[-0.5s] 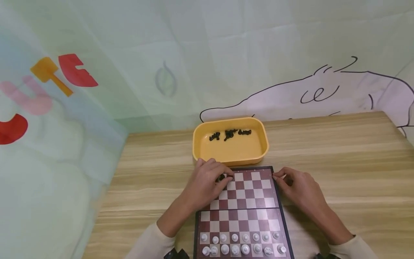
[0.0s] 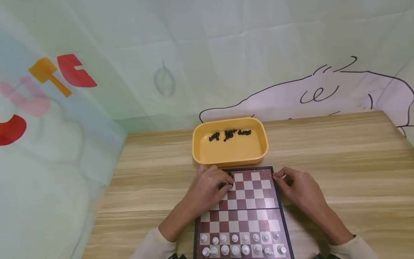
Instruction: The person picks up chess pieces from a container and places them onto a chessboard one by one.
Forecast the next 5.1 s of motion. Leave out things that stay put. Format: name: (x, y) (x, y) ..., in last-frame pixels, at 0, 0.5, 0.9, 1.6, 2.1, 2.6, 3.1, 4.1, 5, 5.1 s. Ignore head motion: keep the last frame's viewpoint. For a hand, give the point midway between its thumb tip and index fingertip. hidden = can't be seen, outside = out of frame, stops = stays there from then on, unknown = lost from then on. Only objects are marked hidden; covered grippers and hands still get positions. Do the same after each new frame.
left hand: (225, 183) (225, 185) (225, 186) (220, 178) (204, 155) (198, 150) stops
right hand: (265, 176) (266, 176) (266, 177) (266, 176) (266, 176) (266, 176) (266, 177) (256, 155) (218, 138) (217, 138)

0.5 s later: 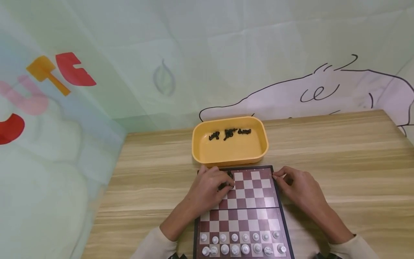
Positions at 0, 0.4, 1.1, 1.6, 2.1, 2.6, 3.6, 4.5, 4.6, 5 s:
left hand: (225, 185) (225, 185) (220, 177) (204, 155) (198, 149) stops
right hand: (266, 176) (266, 176) (266, 176) (266, 176) (266, 176) (266, 176) (256, 155) (218, 137) stops

